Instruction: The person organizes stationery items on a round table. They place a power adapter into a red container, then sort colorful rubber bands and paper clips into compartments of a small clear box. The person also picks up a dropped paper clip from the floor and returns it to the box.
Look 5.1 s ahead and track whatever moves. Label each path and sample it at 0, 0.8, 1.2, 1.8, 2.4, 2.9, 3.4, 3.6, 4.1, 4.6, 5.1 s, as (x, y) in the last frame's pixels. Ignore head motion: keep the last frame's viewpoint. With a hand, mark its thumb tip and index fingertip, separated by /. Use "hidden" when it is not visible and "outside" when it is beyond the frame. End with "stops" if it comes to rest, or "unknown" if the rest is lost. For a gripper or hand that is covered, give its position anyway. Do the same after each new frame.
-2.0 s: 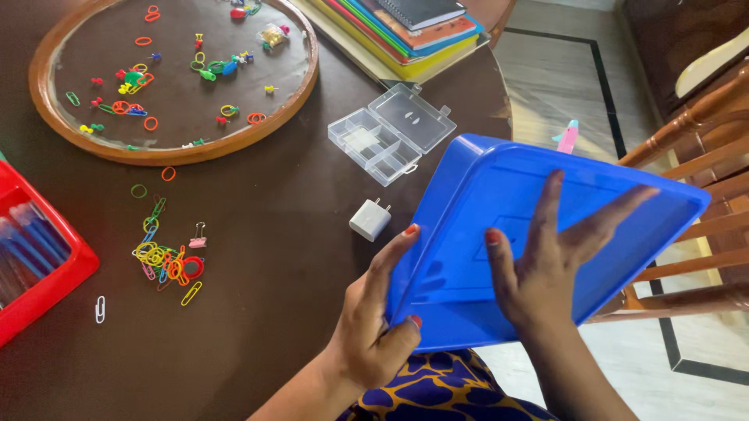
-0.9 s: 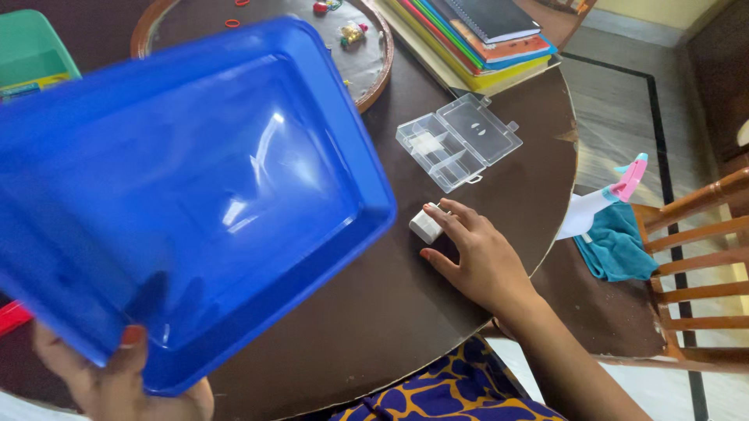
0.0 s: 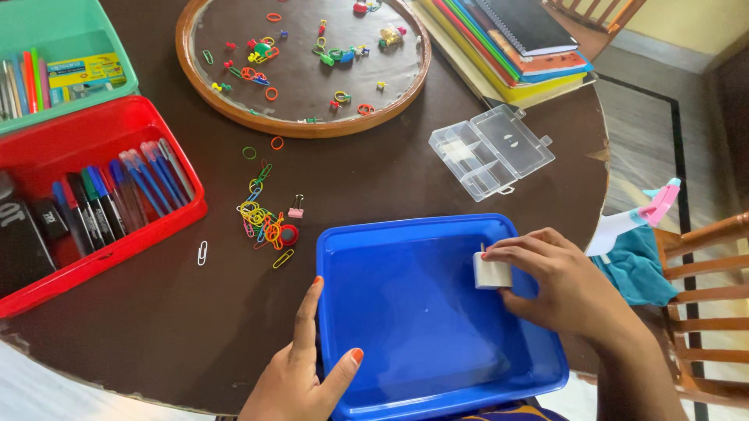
blue plastic tray: (435, 313) (437, 307) (434, 303) (524, 217) (557, 175) stops
white power adapter: (491, 270) (578, 173) stops
clear compartment box: (489, 153) (489, 153) (488, 144) (640, 139) (552, 162) (368, 220) (354, 215) stops
round red magnet: (288, 235) (288, 235) (288, 235) (288, 235) (288, 235) (288, 235) (288, 235) (281, 240) (283, 237) (277, 233) (275, 220)
left hand: (354, 353)/(313, 274) (355, 364)/(315, 281) (349, 366)/(341, 297) (461, 255)/(463, 219) (464, 189)/(468, 156) (281, 217)/(265, 181) (298, 242)/(286, 221) (297, 241)/(291, 233) (293, 244)/(278, 222) (284, 232)/(281, 221) (274, 221)/(274, 208)
right hand: (507, 296)/(489, 258) (489, 192)/(493, 185) (464, 191)/(469, 182) (622, 212)/(626, 203) (553, 246)/(560, 236) (420, 267)/(416, 257) (417, 255)/(410, 247) stops

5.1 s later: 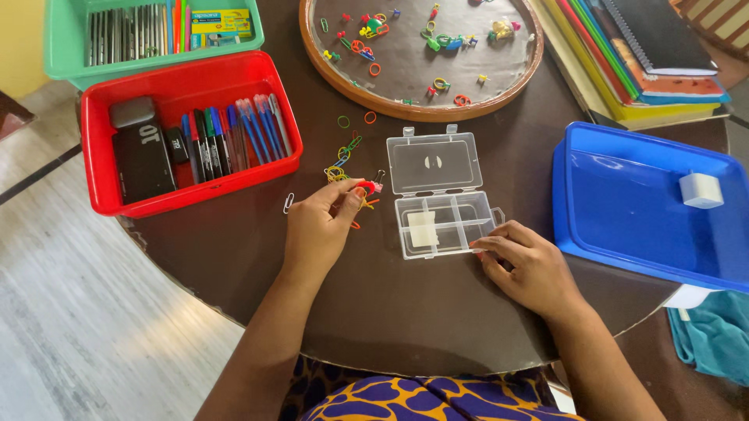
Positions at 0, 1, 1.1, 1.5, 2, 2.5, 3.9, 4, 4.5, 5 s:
round red magnet: (365, 187) (361, 191) (361, 191) (360, 189) (353, 184) (352, 186) (364, 192) (375, 197) (426, 217) (416, 225)
orange rubber band: (355, 225) (450, 360) (450, 360) (444, 360) (433, 361) (429, 244) (429, 230) stops
yellow paper clip: hidden hidden hidden hidden hidden hidden (365, 203) (379, 208) (442, 224) (446, 236)
left hand: (360, 190)/(361, 179) (358, 192)/(354, 185) (358, 192)/(354, 185) (360, 194)/(356, 185) (355, 188)/(351, 178) (355, 188)/(352, 178) (364, 195)/(363, 184) (376, 199)/(375, 186) (425, 218)/(426, 209) (414, 224)/(412, 218)
right hand: (481, 253)/(477, 244) (478, 260)/(472, 238) (479, 260)/(475, 237) (460, 371)/(447, 348) (444, 356)/(439, 352) (445, 234)/(440, 229) (470, 213)/(471, 204) (470, 210)/(472, 201) (456, 230)/(458, 221) (468, 240)/(460, 227)

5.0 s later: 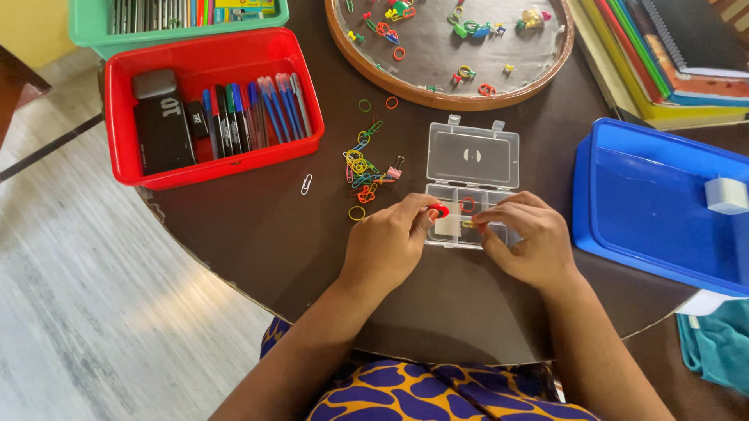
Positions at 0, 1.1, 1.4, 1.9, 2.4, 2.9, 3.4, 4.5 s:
clear compartment box: (472, 186) (472, 186) (472, 186) (472, 186) (472, 186) (472, 186) (458, 197) (456, 193)
round red magnet: (438, 210) (469, 213) (492, 209) (492, 212) (489, 212) (493, 211) (482, 215) (483, 215)
yellow paper clip: (468, 223) (461, 247) stops
left hand: (435, 211)/(432, 205) (448, 233)/(451, 209) (448, 237)/(447, 226) (433, 219)/(434, 210) (355, 173)/(356, 154) (376, 164)/(375, 159) (447, 197)/(455, 188) (352, 197)/(347, 199)
right hand: (488, 229)/(480, 216) (474, 220)/(480, 207) (496, 216)/(493, 200) (501, 209)/(495, 195) (493, 208)/(487, 198) (494, 211)/(486, 200) stops

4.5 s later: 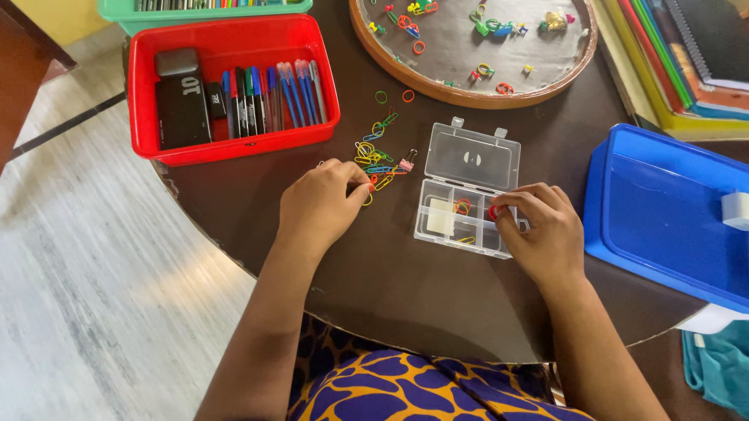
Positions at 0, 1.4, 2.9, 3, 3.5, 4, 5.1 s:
clear compartment box: (468, 188) (468, 188) (488, 172) (489, 167) (485, 173) stops
round red magnet: (495, 212) (492, 213) hidden hidden hidden (510, 198) (510, 198)
left hand: (365, 187)/(360, 188) (371, 186)/(365, 185) (351, 162)/(351, 152) (353, 166)/(353, 156) (358, 163)/(357, 157) (353, 165)/(358, 151) (356, 166)/(359, 159)
right hand: (502, 211)/(498, 201) (501, 211)/(496, 200) (454, 233)/(470, 178) (456, 228)/(471, 172) (388, 151)/(387, 138) (388, 149)/(387, 142) (456, 150)/(454, 146)

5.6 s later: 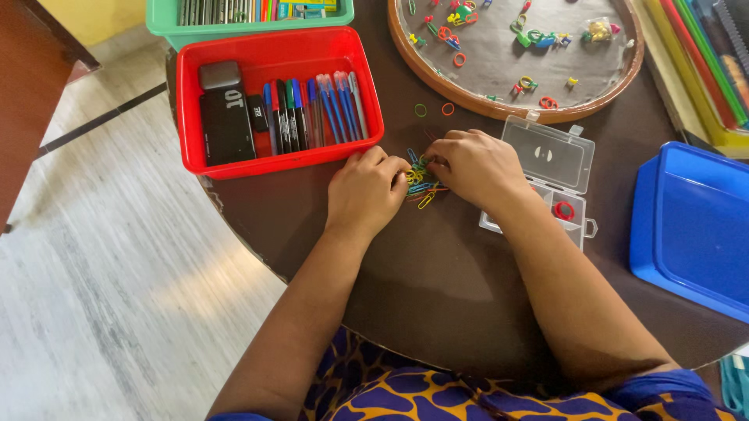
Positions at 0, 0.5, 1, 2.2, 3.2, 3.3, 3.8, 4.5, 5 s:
yellow rubber band: hidden hidden hidden hidden (414, 157) (426, 151) (430, 146) hidden hidden
left hand: (403, 175)/(404, 170) (402, 175)/(403, 170) (403, 173)/(405, 166) (401, 171)/(403, 163) (405, 162)/(398, 146) (406, 165)/(398, 152) (405, 183)/(406, 174) (403, 173)/(402, 169) (402, 172)/(401, 162)
right hand: (433, 167)/(429, 159) (516, 182)/(511, 167) (450, 162)/(449, 149) (430, 184)/(426, 173) (431, 161)/(424, 150) (439, 152)/(433, 143) (441, 148)/(439, 138) (440, 162)/(432, 153) (433, 153)/(430, 149)

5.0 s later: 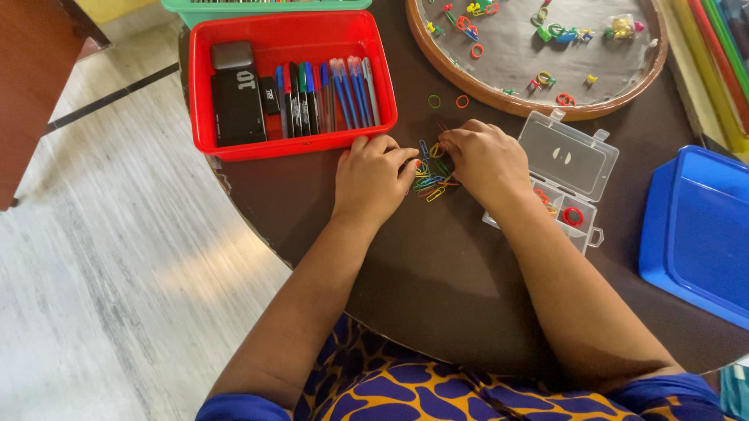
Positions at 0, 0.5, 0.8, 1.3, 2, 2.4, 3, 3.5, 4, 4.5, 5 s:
yellow rubber band: (437, 150) (452, 140) (462, 135) (548, 188) (543, 194) hidden hidden hidden hidden hidden hidden
yellow rubber band: hidden hidden hidden hidden (425, 155) (428, 158) (427, 157) (426, 157) (451, 163) (476, 169) hidden
left hand: (415, 164)/(414, 153) (413, 167)/(412, 161) (414, 165)/(413, 161) (416, 166)/(416, 162) (418, 165)/(419, 159) (421, 167)/(422, 162) (422, 165)/(423, 159) (422, 169)/(423, 164) (430, 169)/(432, 162) (438, 176)/(443, 160) (433, 186)/(433, 173)
right hand: (447, 146)/(444, 142) (441, 152)/(443, 149) (477, 130)/(475, 128) (573, 185)/(562, 176) (511, 143)/(503, 138) (468, 99)/(469, 99) (443, 106)/(445, 101) (534, 174)/(537, 163) (512, 180)/(520, 166) (488, 178)/(487, 169) (534, 185)/(531, 177)

